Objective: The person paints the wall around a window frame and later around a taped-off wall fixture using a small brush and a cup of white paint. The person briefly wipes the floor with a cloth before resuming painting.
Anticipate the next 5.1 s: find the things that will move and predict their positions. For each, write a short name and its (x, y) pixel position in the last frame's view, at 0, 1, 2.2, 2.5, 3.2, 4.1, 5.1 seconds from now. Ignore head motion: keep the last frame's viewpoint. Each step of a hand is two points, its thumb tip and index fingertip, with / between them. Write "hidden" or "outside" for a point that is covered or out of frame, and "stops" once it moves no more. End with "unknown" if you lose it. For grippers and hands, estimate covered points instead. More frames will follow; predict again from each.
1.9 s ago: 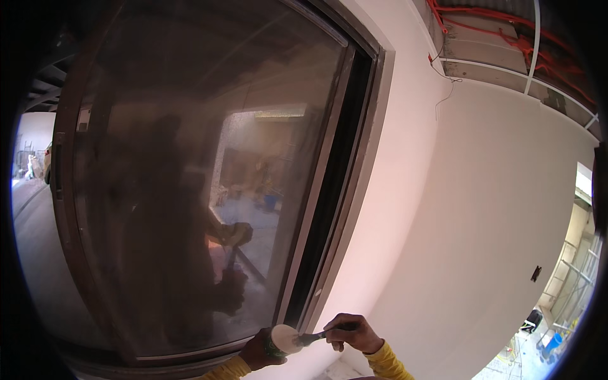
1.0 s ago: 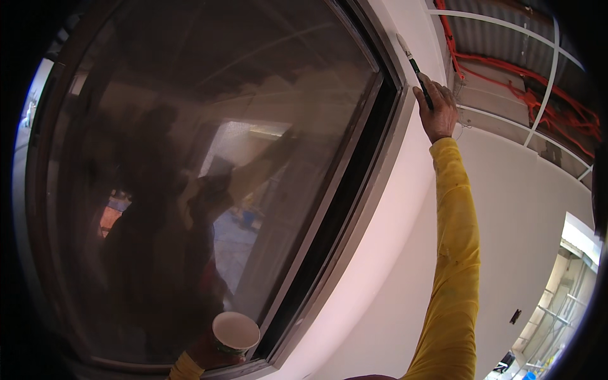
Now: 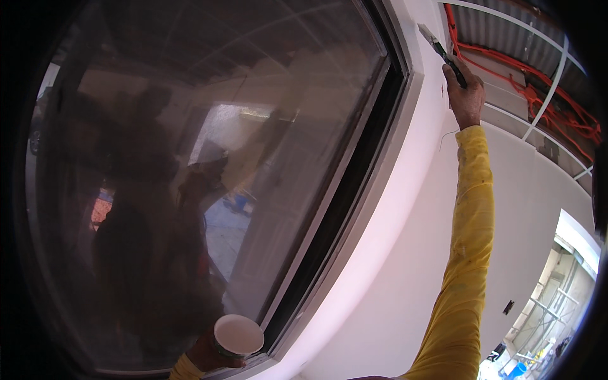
green paper cup: (237, 338) (237, 338) (240, 338) (240, 336) (239, 338) (234, 343) (238, 351)
small green-handled paintbrush: (443, 54) (433, 68) (423, 23) (422, 28) (419, 31) (426, 55) (429, 80)
left hand: (248, 368)/(238, 326) (247, 366)/(238, 327) (245, 367)/(241, 328) (247, 368)/(243, 329) (245, 368)/(242, 329) (241, 373)/(236, 332) (243, 379)/(233, 335)
right hand: (444, 68)/(449, 60) (433, 83)/(437, 72) (428, 40)/(428, 27) (423, 51)/(428, 35) (422, 58)/(426, 40) (425, 78)/(425, 61) (435, 90)/(430, 81)

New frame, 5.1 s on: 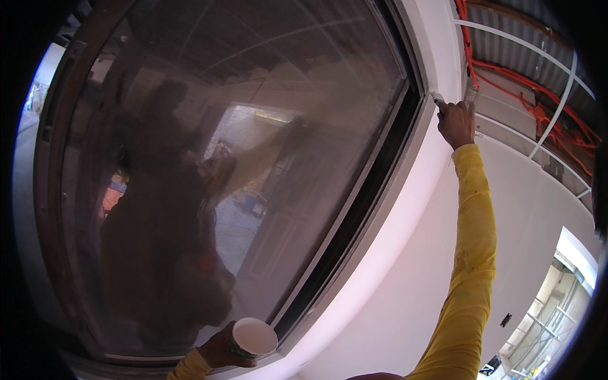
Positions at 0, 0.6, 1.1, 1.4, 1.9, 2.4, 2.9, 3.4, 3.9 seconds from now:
green paper cup: (254, 339) (254, 342) (252, 340) (252, 341) (255, 336) (262, 356) (259, 372) (226, 334) (201, 328)
small green-handled paintbrush: (441, 104) (438, 74) (446, 105) (454, 65) (320, 301) (300, 347) (296, 368) (391, 233) outside
left hand: (256, 366)/(249, 325) (256, 368)/(251, 328) (255, 367)/(249, 326) (256, 368)/(249, 326) (259, 361)/(251, 321) outside/(258, 338) outside/(251, 358) (231, 367)/(221, 318) (209, 363)/(201, 314)
right hand: (445, 115)/(441, 106) (447, 100)/(439, 81) (448, 111)/(446, 103) (454, 85)/(458, 71) (360, 299)/(350, 294) (302, 355)/(297, 349) (315, 376)/(301, 367) (443, 271)/(423, 260) (401, 12)/outside

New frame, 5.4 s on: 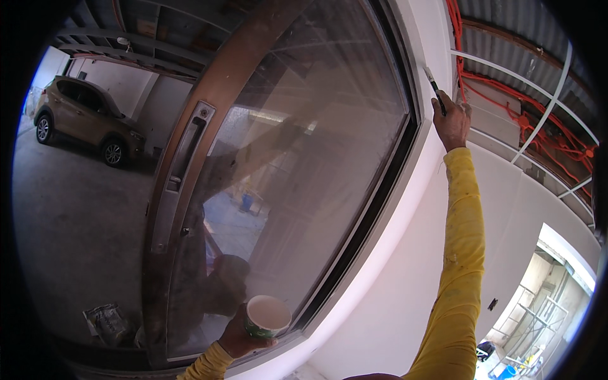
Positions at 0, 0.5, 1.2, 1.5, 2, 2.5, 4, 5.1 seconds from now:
small green-handled paintbrush: (434, 86) (437, 85) (425, 45) (425, 56) (427, 82) (433, 104) (431, 109) (449, 73)
right hand: (434, 99)/(438, 89) (438, 92)/(442, 85) (427, 66)/(433, 54) (424, 78)/(429, 64) (425, 101)/(430, 89) (431, 121)/(435, 112) (429, 125)/(434, 114) (468, 82)/(463, 81)

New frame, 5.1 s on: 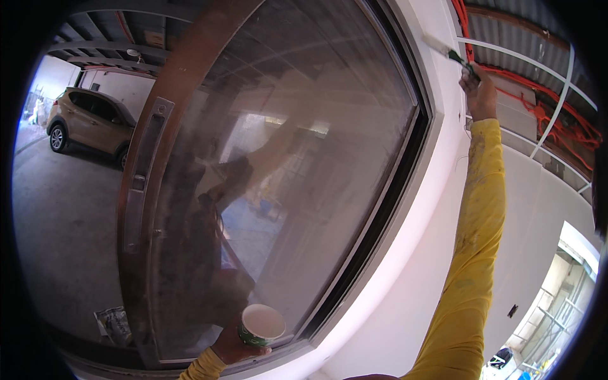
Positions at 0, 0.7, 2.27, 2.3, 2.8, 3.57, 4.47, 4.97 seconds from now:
green paper cup: (261, 326) (262, 334) outside outside outside (187, 362) (183, 348) (175, 347)
small green-handled paintbrush: (454, 57) (444, 56) outside outside outside (351, 322) outside (414, 19)
left hand: (271, 355)/(258, 313) (270, 361)/(259, 325) outside outside outside outside/(185, 347) (182, 379)/(178, 331) (178, 379)/(172, 332)
right hand: (476, 65)/(470, 65) (454, 71)/(455, 64) outside outside outside (414, 361)/(394, 353) outside (416, 41)/(422, 30)

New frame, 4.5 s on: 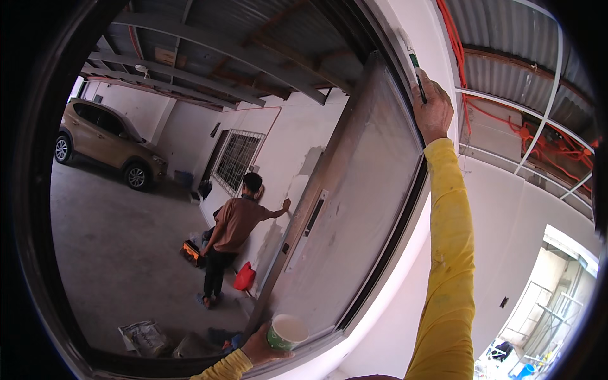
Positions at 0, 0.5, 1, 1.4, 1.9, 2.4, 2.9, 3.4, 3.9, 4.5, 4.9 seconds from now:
small green-handled paintbrush: (415, 64) (430, 113) (423, 74) (407, 33) (419, 58) (407, 46) (421, 85) (429, 114) (434, 118) (430, 57) (448, 120)
right hand: (415, 85)/(422, 72) (430, 131)/(434, 120) (423, 84)/(426, 73) (413, 54)/(417, 41) (422, 83)/(427, 68) (409, 72)/(412, 56) (420, 109)/(423, 95) (426, 135)/(430, 122) (432, 128)/(435, 119) (449, 72)/(441, 69) (451, 118)/(449, 118)

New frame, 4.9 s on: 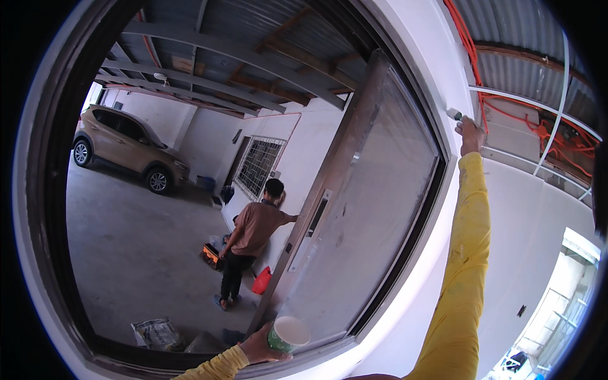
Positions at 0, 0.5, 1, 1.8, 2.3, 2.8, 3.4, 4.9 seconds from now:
green paper cup: (288, 335) (270, 338) (228, 343) (195, 356) outside outside (184, 340) (194, 333)
small green-handled paintbrush: (460, 118) (407, 152) (270, 333) (206, 344) (227, 371) (234, 379) (286, 254) outside
left hand: (290, 357)/(280, 326) (274, 366)/(262, 324) (239, 366)/(213, 327) outside/(179, 344) outside/(180, 373) outside/(183, 373) (193, 370)/(179, 325) (200, 357)/(192, 331)
right hand: (463, 115)/(461, 116) (463, 182)/(444, 169) (286, 334)/(281, 325) (224, 345)/(213, 336) (241, 355)/(235, 355) (250, 358)/(246, 360) (336, 284)/(312, 273) outside

